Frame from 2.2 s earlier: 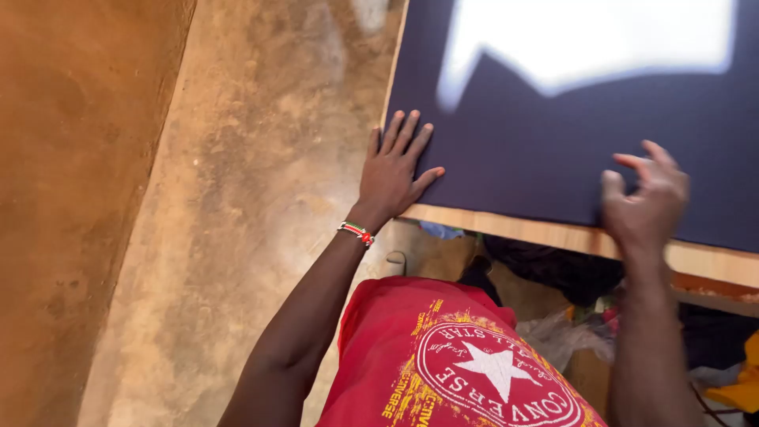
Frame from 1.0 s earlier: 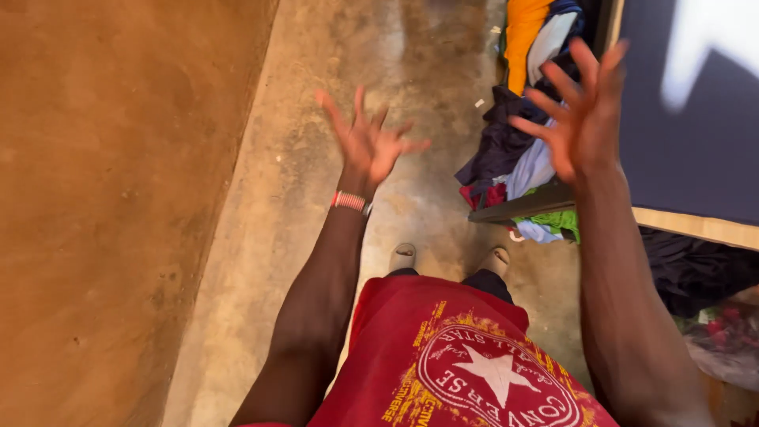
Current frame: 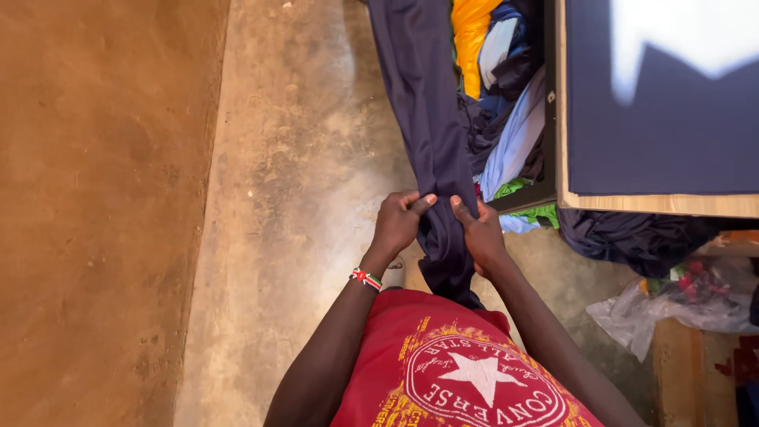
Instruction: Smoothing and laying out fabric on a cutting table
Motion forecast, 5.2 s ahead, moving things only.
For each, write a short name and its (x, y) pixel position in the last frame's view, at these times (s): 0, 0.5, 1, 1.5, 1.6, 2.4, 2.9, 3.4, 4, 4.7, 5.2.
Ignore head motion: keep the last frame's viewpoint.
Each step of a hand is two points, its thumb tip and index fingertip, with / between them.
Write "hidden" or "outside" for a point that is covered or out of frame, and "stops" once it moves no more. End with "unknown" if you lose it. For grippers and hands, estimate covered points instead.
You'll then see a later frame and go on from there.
navy blue fabric sheet: (427, 130) (421, 145) (456, 147) (402, 148) (402, 151) (402, 184) (400, 185) (384, 157) (403, 113) (407, 114) (395, 153)
left hand: (430, 197)/(431, 200) (384, 180)/(397, 177) (393, 226)/(392, 223) (328, 241)/(329, 235) (321, 255)/(326, 246) (359, 240)/(365, 238) (326, 229)/(326, 229) (351, 237)/(358, 239) (420, 239)/(440, 251) (421, 206)/(415, 206) (427, 238)/(420, 243)
right hand: (452, 192)/(446, 197) (474, 182)/(475, 179) (499, 188)/(500, 181) (512, 228)/(513, 230) (501, 237)/(503, 241) (402, 280)/(396, 250) (499, 256)/(500, 243) (399, 264)/(406, 231) (415, 193)/(435, 171) (433, 223)/(428, 228) (445, 235)/(439, 242)

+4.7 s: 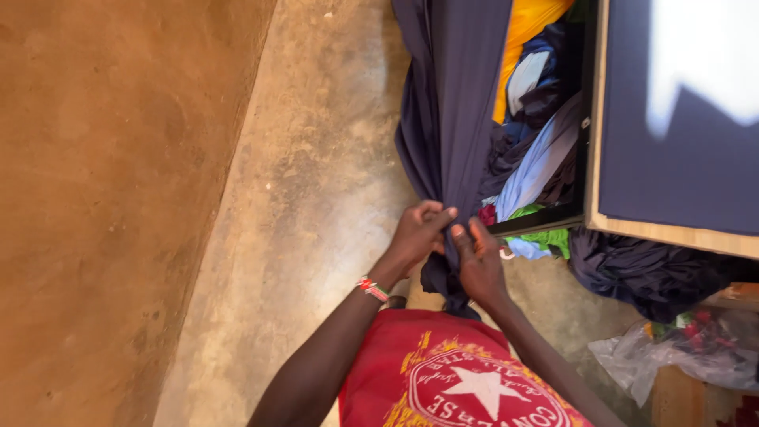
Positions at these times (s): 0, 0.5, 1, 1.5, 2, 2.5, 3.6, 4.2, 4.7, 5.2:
navy blue fabric sheet: (451, 125) (433, 160) (433, 164) (452, 168) (432, 181) (408, 166) (421, 191) (466, 171) (439, 168) (432, 171)
left hand: (452, 212)/(444, 214) (454, 244)/(446, 249) (383, 224)/(375, 234) (442, 210)/(434, 210) (433, 203)/(433, 201) (424, 195)/(420, 196) (433, 217)/(421, 219) (405, 245)/(402, 261) (438, 267)/(426, 283) (436, 272)/(428, 275)
right hand: (462, 230)/(456, 235) (472, 243)/(465, 249) (486, 247)/(480, 239) (498, 257)/(494, 253) (503, 293)/(492, 284) (514, 302)/(500, 300) (607, 288)/(598, 280) (550, 251)/(542, 244) (482, 244)/(471, 242) (475, 250)/(464, 249)

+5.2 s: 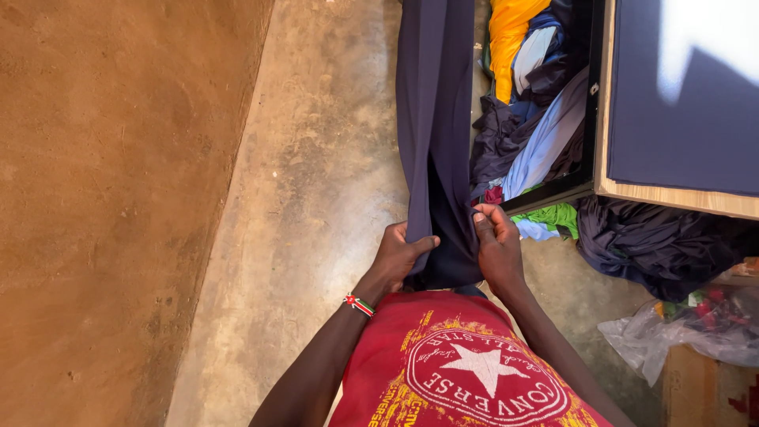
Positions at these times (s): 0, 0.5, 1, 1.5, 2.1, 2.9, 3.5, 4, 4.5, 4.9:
navy blue fabric sheet: (436, 136) (441, 134) (447, 133) (437, 135) (444, 133) (469, 134) (447, 124) (435, 114) (450, 118) (445, 117)
left hand: (442, 236)/(435, 240) (434, 229)/(431, 250) (464, 245)/(461, 245) (444, 215)/(438, 235) (472, 236)/(472, 222) (427, 223)/(421, 250) (434, 161)/(423, 187) (453, 185)/(447, 192) (452, 192)/(451, 198) (446, 187)/(448, 192)
right hand: (481, 214)/(470, 214) (476, 214)/(464, 213) (480, 213)/(471, 217) (476, 216)/(468, 219) (477, 198)/(472, 197) (518, 162)/(510, 171) (489, 186)/(491, 191) (465, 194)/(476, 203) (457, 206)/(469, 209) (458, 208)/(462, 204)

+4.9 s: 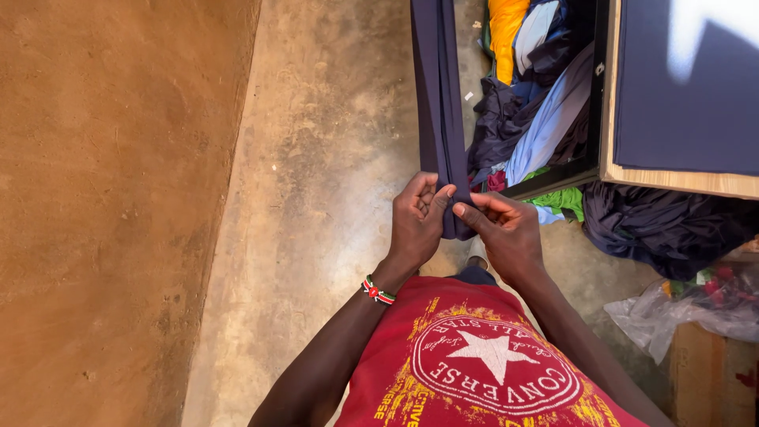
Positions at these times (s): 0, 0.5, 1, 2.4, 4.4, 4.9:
navy blue fabric sheet: (441, 113) (437, 110) (438, 107) (427, 68) outside outside
left hand: (445, 186)/(447, 191) (454, 203)/(450, 192) (454, 198)/(452, 194) (435, 159)/(437, 151) unknown
right hand: (458, 208)/(462, 203) (462, 213)/(468, 205) (457, 214)/(466, 206) (442, 145)/(451, 150) (437, 50)/(420, 50) (591, 45)/(581, 59)

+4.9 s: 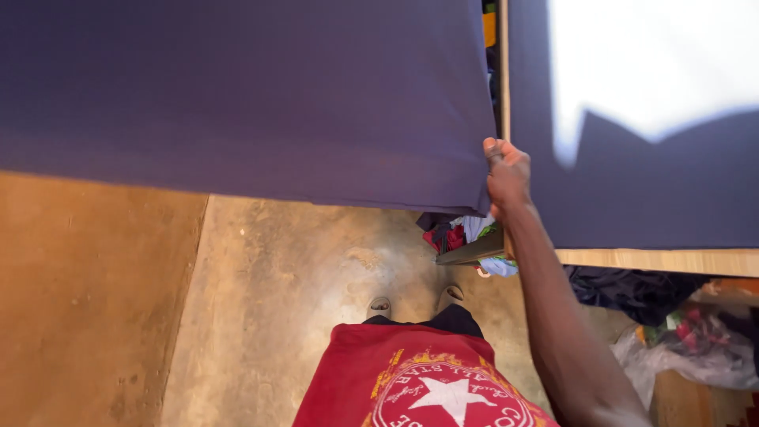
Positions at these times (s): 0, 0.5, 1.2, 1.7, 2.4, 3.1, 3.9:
navy blue fabric sheet: (261, 95) (394, 94) (613, 48) (690, 60) (734, 130) (749, 150) (756, 155)
right hand: (487, 137)/(481, 148) (675, 122)/(690, 155) outside outside outside outside outside

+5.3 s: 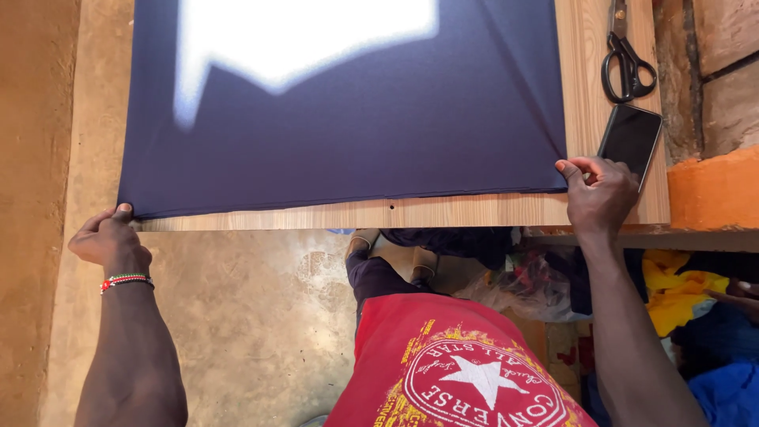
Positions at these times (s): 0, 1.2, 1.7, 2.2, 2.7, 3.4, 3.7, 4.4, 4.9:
navy blue fabric sheet: (344, 104) (342, 95) (338, 93) (346, 83) (331, 72) (401, 77) (401, 77) hidden hidden
left hand: (129, 218)/(119, 213) (130, 217)/(127, 212) (130, 223)/(126, 213) (128, 221)/(114, 213) (368, 129)/(373, 104) (549, 212)/(570, 159) (556, 231)/(578, 168) unknown
right hand: (560, 161)/(569, 165) (560, 163)/(570, 165) (560, 163)/(569, 166) (562, 167)/(570, 170) (562, 164)/(573, 171) (578, 180)/(578, 174) (599, 245)/(594, 242) (551, 325)/(556, 321) (565, 287)/(568, 285)

